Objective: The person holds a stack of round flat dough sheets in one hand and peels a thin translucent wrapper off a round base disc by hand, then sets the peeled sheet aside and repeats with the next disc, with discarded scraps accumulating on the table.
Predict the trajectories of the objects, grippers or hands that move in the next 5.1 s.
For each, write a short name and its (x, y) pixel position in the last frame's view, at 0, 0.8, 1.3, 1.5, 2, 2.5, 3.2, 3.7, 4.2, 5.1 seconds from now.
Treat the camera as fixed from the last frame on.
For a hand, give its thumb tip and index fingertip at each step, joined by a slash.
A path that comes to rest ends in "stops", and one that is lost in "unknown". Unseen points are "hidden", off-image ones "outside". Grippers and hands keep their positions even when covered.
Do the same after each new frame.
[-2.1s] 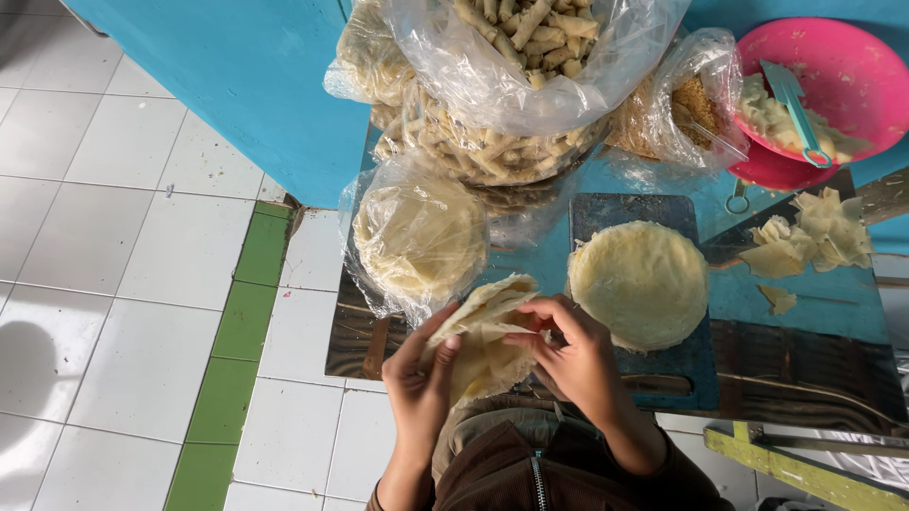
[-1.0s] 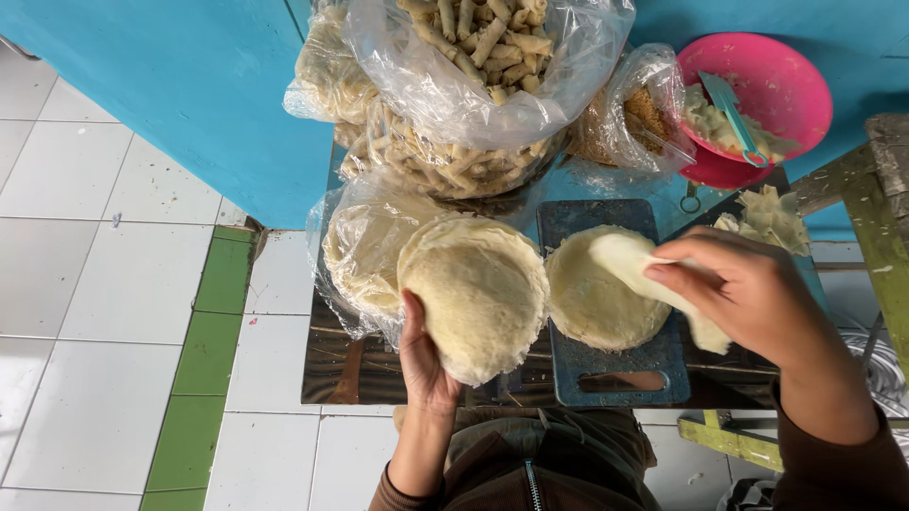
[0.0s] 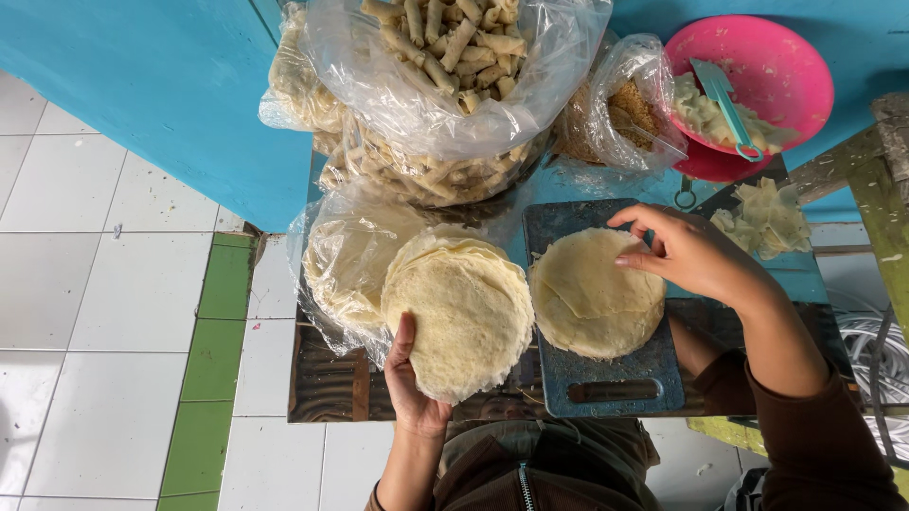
stack of round dough wrappers: (457, 312) (481, 295) (499, 300) (497, 304) (500, 323) (483, 305) (470, 305) (464, 317) stops
thin round dough wrapper: hidden (482, 299) (503, 315) (488, 326) (523, 279) (554, 237) (604, 222) (566, 215) (529, 247) (568, 251)
left hand: (402, 320)/(442, 297) (383, 342)/(468, 297) (492, 349)/(486, 311) (495, 346)/(487, 312) (488, 349)/(476, 312) (474, 330)/(466, 311) (459, 345)/(385, 299) (561, 249)/(567, 239) (504, 217)/(519, 214) (551, 240)/(556, 226)
right hand: (618, 264)/(614, 225) (506, 370)/(506, 356) (533, 292)/(524, 279) (516, 355)/(503, 306) (561, 249)/(556, 240) (602, 189)/(597, 183) (629, 177)/(634, 143) (650, 186)/(643, 152) (554, 326)/(563, 274) (601, 230)/(596, 215)

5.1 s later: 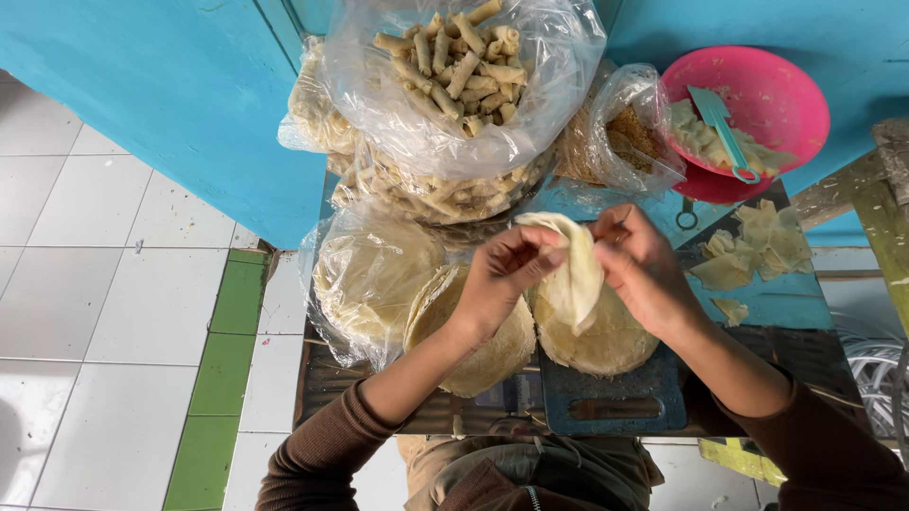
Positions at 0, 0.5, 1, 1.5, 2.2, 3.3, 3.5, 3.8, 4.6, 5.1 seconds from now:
thin round dough wrapper: (571, 270) (576, 277) (551, 259) (557, 266) (544, 269) (546, 253) (548, 264) (575, 252) (599, 235) (706, 266)
thin round dough wrapper: hidden hidden hidden hidden hidden hidden hidden hidden (510, 250) (468, 242)
left hand: (555, 258)/(560, 245) (552, 273)/(542, 253) (519, 244)/(532, 245) (530, 247)/(534, 247) (530, 256)/(542, 251) (530, 253)/(541, 246) (530, 256)/(540, 247) (528, 268)/(532, 249) (489, 233)/(490, 227) (462, 221)/(461, 206)
right hand: (604, 249)/(598, 234) (589, 253)/(585, 251) (595, 256)/(591, 243) (585, 248)/(579, 241) (573, 267)/(572, 252) (581, 266)/(579, 248) (575, 265)/(576, 248) (597, 244)/(602, 241) (644, 212)/(645, 210) (678, 219)/(679, 213)

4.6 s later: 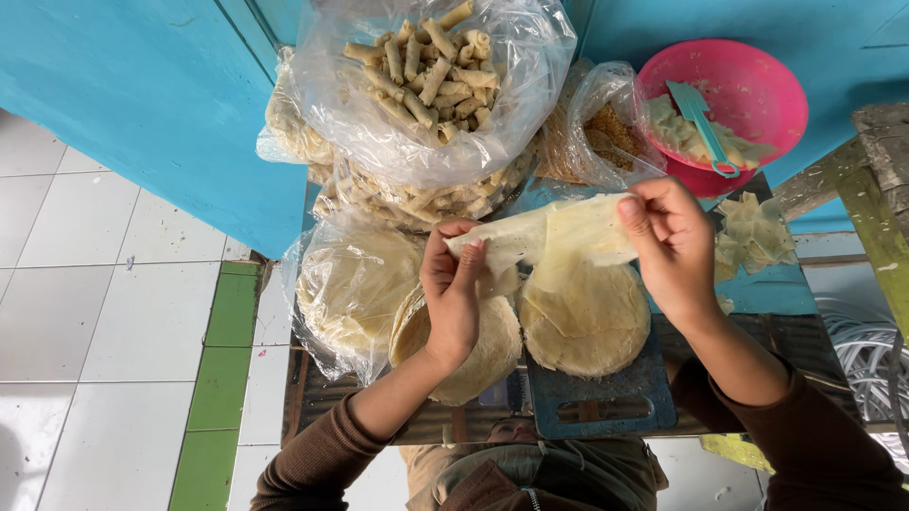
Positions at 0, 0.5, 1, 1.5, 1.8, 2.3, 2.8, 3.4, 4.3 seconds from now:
stack of round dough wrappers: (457, 341) (457, 341) (457, 341) (457, 341) (457, 341) (457, 341) (457, 341) (457, 337) (522, 231)
thin round dough wrapper: (585, 234) (691, 261) (586, 315) (587, 311) (587, 311) (587, 311) hidden hidden hidden
thin round dough wrapper: (497, 253) (451, 246) (478, 260) (513, 272) (574, 333) (583, 291) (584, 306) (591, 323) (591, 323)
left hand: (475, 237)/(476, 230) (448, 225)/(446, 210) (482, 229)/(485, 217) (536, 265)/(539, 255) (565, 302)/(565, 298) (557, 323)/(563, 317) (573, 372)/(565, 355) (472, 314)/(451, 283) (462, 216)/(488, 205)
right hand: (629, 208)/(629, 207) (662, 214)/(663, 209) (572, 267)/(576, 257) (576, 253)/(574, 208) (628, 327)/(635, 310) (628, 313)/(621, 301) (636, 341)/(629, 335) (606, 294)/(589, 272) outside/(489, 500)

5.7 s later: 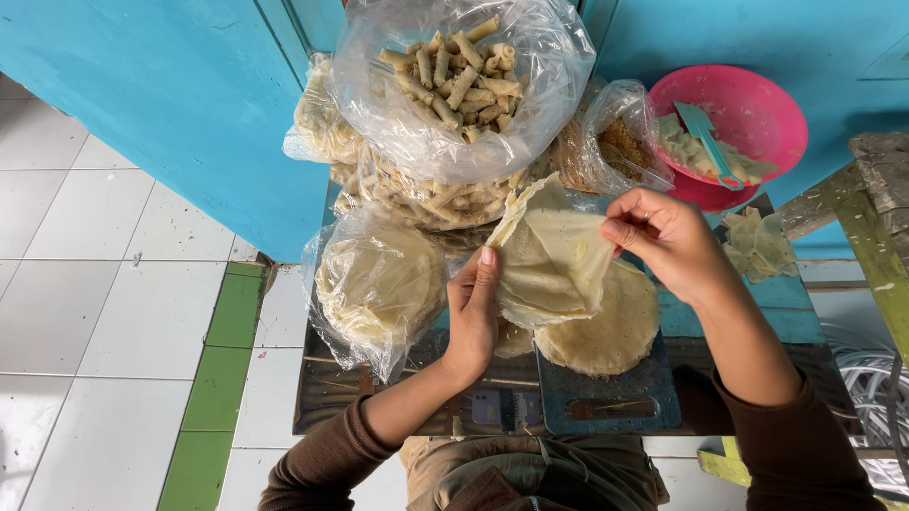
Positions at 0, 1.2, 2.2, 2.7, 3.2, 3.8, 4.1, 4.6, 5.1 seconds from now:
stack of round dough wrappers: (533, 263) (520, 263) (485, 256) (503, 259) (516, 252) (526, 263) (525, 275) (519, 291) (495, 273)
thin round dough wrapper: (565, 258) (667, 233) (595, 313) (594, 323) stops
thin round dough wrapper: hidden hidden (485, 256) (503, 260) (525, 282) (554, 246) (558, 244) (603, 241) (757, 210)
left hand: (485, 255)/(518, 249) (446, 224)/(482, 219) (412, 231)/(441, 214) (439, 229)/(471, 233) (493, 250)/(509, 235) (522, 278)/(523, 238) (512, 269)/(519, 249) (481, 280)/(486, 263) (460, 270)/(467, 252)
right hand: (606, 228)/(607, 226) (773, 177)/(787, 184) (604, 258)/(605, 250) (591, 249)/(600, 241) (535, 276)/(540, 264) (585, 231)/(578, 228) (586, 218)/(565, 224) (646, 184)/(640, 192) (774, 151)/(769, 154)

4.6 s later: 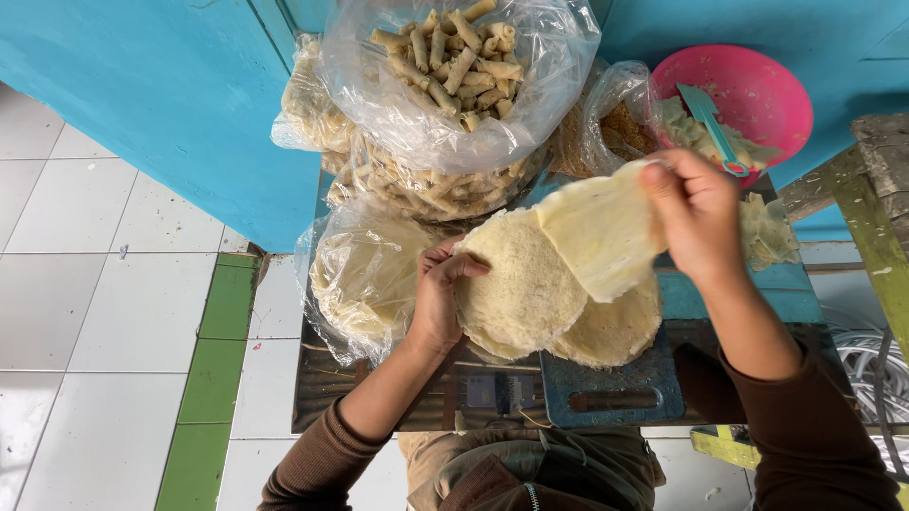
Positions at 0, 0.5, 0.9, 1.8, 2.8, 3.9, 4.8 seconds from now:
stack of round dough wrappers: (518, 281) (493, 264) (480, 255) (508, 253) (519, 253) (509, 260) (471, 241)
thin round dough wrapper: (604, 230) (762, 197) (597, 309) (596, 317) stops
thin round dough wrapper: hidden (496, 264) (483, 252) (510, 248) (540, 253) (570, 227) (656, 251)
left hand: (479, 270)/(484, 252) (457, 260)/(465, 241) (440, 260)/(444, 243) (478, 256)/(483, 227) (503, 296)/(505, 222) (458, 246)/(501, 235) (405, 234)/(442, 213)
right hand: (647, 170)/(641, 178) (779, 135)/(773, 139) (597, 257)/(592, 251) (584, 244)/(594, 232) (567, 268)/(563, 264) (625, 212)/(615, 206) (690, 224)/(690, 219)

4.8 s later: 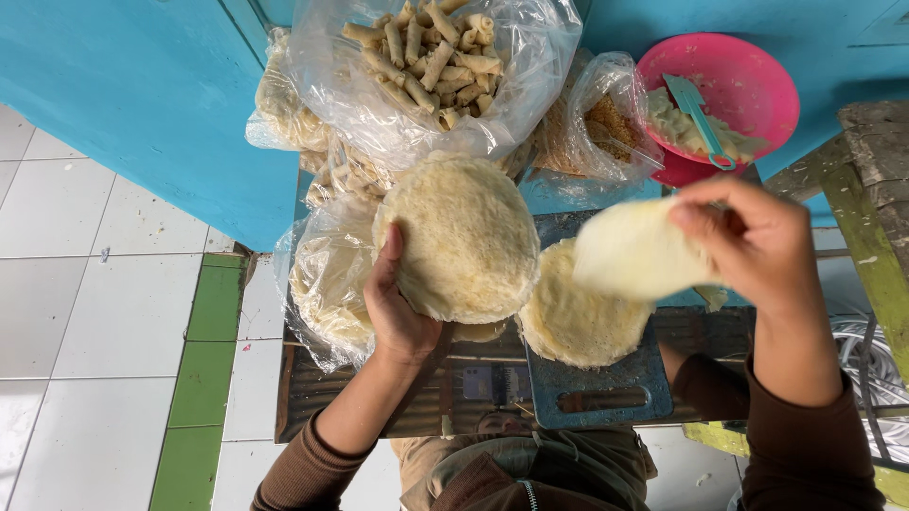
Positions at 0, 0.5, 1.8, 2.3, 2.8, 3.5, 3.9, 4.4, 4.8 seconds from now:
stack of round dough wrappers: (457, 238) (456, 242) (537, 270) (532, 273) (548, 282) (523, 271) (553, 271) (525, 290) (486, 258)
thin round dough wrapper: (642, 248) (586, 304) stops
thin round dough wrapper: (457, 238) (456, 242) (547, 290) (543, 290) (555, 298) (550, 270) (564, 267) (543, 283) (537, 259)
left hand: (390, 233)/(428, 211) (391, 234)/(428, 212) (537, 309)/(543, 267) (537, 310)/(540, 264) (536, 343)/(540, 264) (508, 286)/(518, 251) (537, 330)/(558, 275) (524, 303)/(528, 263) (489, 268)/(496, 244)
right hand: (678, 218)/(678, 212) (573, 257)/(571, 245) (554, 303)/(546, 291) (555, 290)/(553, 280) (565, 287)/(565, 274) (581, 253)/(580, 247) (560, 284)/(581, 268) (559, 291)/(576, 280) (557, 276)/(564, 238)

